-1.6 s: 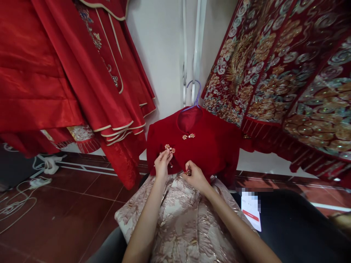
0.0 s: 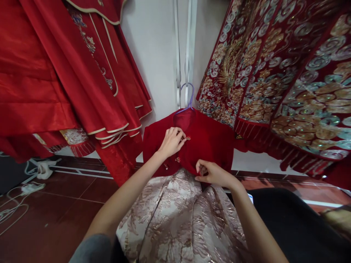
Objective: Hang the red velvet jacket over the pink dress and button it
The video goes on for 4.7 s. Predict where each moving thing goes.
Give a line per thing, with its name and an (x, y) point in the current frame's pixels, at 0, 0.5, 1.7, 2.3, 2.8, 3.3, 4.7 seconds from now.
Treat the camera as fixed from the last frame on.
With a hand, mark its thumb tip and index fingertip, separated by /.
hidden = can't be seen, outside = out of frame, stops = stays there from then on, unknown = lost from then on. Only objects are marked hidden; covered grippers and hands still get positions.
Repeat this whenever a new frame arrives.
red velvet jacket: (190, 148) (189, 149) (190, 127) (187, 132) hidden hidden (164, 192)
pink brocade dress: (181, 219) (181, 219) (181, 219) (181, 219) (184, 198) (192, 203) (197, 208)
left hand: (186, 140)/(187, 138) (185, 137)/(187, 135) (155, 135)/(154, 126) (145, 136)/(146, 136) unknown
right hand: (198, 178)/(199, 173) (190, 142)/(190, 134) (206, 130)/(222, 117) (209, 133)/(217, 133) (212, 123)/(211, 130) (213, 123)/(212, 126) (233, 153)/(233, 153)

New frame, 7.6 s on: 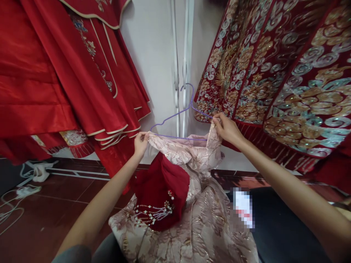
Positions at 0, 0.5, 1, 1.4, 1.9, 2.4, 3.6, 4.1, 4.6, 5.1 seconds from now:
red velvet jacket: (161, 191) (161, 191) (162, 191) (161, 189) (155, 184) (145, 147) (181, 126) (190, 128) (193, 135) (192, 137)
pink brocade dress: (195, 205) (193, 202) (193, 202) (192, 201) (188, 201) (185, 196) (182, 199) stops
left hand: (148, 135)/(148, 136) (158, 121)/(158, 121) (160, 167)/(156, 167) (153, 157)/(152, 157) (156, 169)/(155, 170) (148, 123)/(147, 121) (170, 111)/(169, 115) (152, 112)/(151, 112) (154, 122)/(155, 120) (153, 125)/(151, 128)
right hand: (213, 120)/(213, 121) (211, 121)/(209, 122) (210, 122)/(208, 123) (210, 121)/(210, 123) (211, 121)/(210, 123) (210, 119)/(209, 123) (192, 133)/(192, 131) (226, 118)/(220, 110) (241, 130)/(238, 128) (241, 140)/(239, 135)

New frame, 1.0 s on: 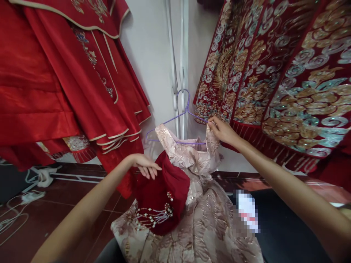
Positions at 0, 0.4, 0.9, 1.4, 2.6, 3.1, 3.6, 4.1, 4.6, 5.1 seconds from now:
red velvet jacket: (162, 194) (161, 191) (156, 187) (145, 150) (179, 129) (189, 131) (192, 137) (191, 140) (191, 139) (188, 138)
pink brocade dress: (195, 205) (193, 203) (189, 204) (186, 199) (184, 202) stops
left hand: (161, 170)/(157, 170) (154, 159)/(153, 160) (157, 172)/(156, 172) (148, 126)/(147, 125) (169, 114)/(168, 117) (152, 115)/(151, 115) (154, 126)/(155, 123) (153, 128)/(151, 131) (159, 134)/(154, 135) (154, 132)/(152, 138)
right hand: (209, 124)/(208, 124) (210, 123)/(209, 124) (210, 123)/(209, 124) (210, 121)/(209, 125) (192, 135)/(192, 133) (226, 120)/(219, 112) (241, 131)/(238, 129) (240, 141)/(238, 136) (237, 137)/(234, 134) (226, 136)/(227, 126)

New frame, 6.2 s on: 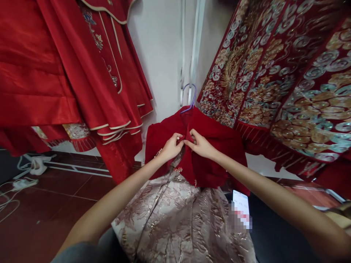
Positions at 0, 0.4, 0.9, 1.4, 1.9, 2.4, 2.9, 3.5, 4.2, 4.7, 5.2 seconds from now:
red velvet jacket: (193, 148) (189, 149) (190, 150) (190, 147) (192, 145) (190, 148) (191, 148) (190, 148) (191, 147) (190, 147) (188, 141)
left hand: (183, 142)/(184, 138) (184, 145)/(182, 140) (188, 147)/(188, 146) (182, 151)/(183, 143) (177, 151)/(180, 140) (178, 145)/(180, 142) (183, 146)/(186, 142) (186, 147)/(188, 145) (192, 145)/(190, 147) (190, 144)/(190, 147) (191, 146)/(192, 138)
right hand: (184, 142)/(189, 140) (188, 145)/(192, 138) (191, 142)/(191, 139) (196, 142)/(194, 140) (198, 143)/(196, 141) (196, 143)/(192, 142) (194, 143)/(191, 141) (191, 143)/(190, 141) (194, 144)/(195, 140) (193, 144)/(195, 140) (192, 139)/(195, 137)

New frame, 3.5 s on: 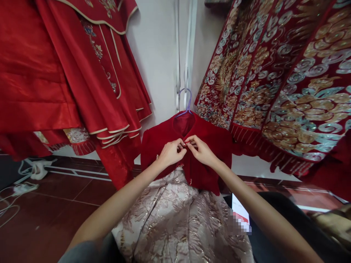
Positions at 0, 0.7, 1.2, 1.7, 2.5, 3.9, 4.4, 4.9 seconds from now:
red velvet jacket: (187, 150) (187, 150) (186, 149) (185, 143) (183, 147) stops
left hand: (183, 150)/(185, 148) (189, 147)/(187, 149) (187, 146)/(187, 149) (188, 148)/(189, 141) (163, 172)/(159, 164) (184, 175)/(184, 166) (165, 162)/(161, 157) (167, 159)/(162, 154)
right hand: (188, 145)/(186, 143) (190, 146)/(191, 142) (190, 146)/(191, 143) (189, 141)/(191, 139) (187, 171)/(185, 168) (169, 159)/(173, 154) (171, 158)/(169, 157) (171, 155)/(169, 154)

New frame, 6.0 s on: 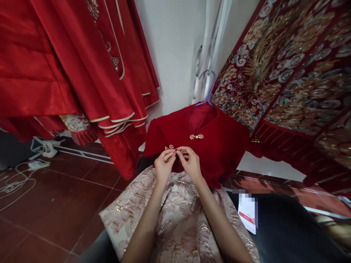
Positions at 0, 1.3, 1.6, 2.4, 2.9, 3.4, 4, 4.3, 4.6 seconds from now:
left hand: (175, 155)/(174, 151) (179, 169)/(181, 164) (180, 171)/(180, 168) (181, 170)/(179, 168) stops
right hand: (179, 152)/(177, 150) (189, 172)/(189, 169) (188, 173)/(187, 171) (185, 169)/(184, 167) (185, 167)/(183, 165) (185, 168)/(183, 166) (191, 167)/(192, 164) (188, 170)/(187, 167) (187, 172)/(187, 167)

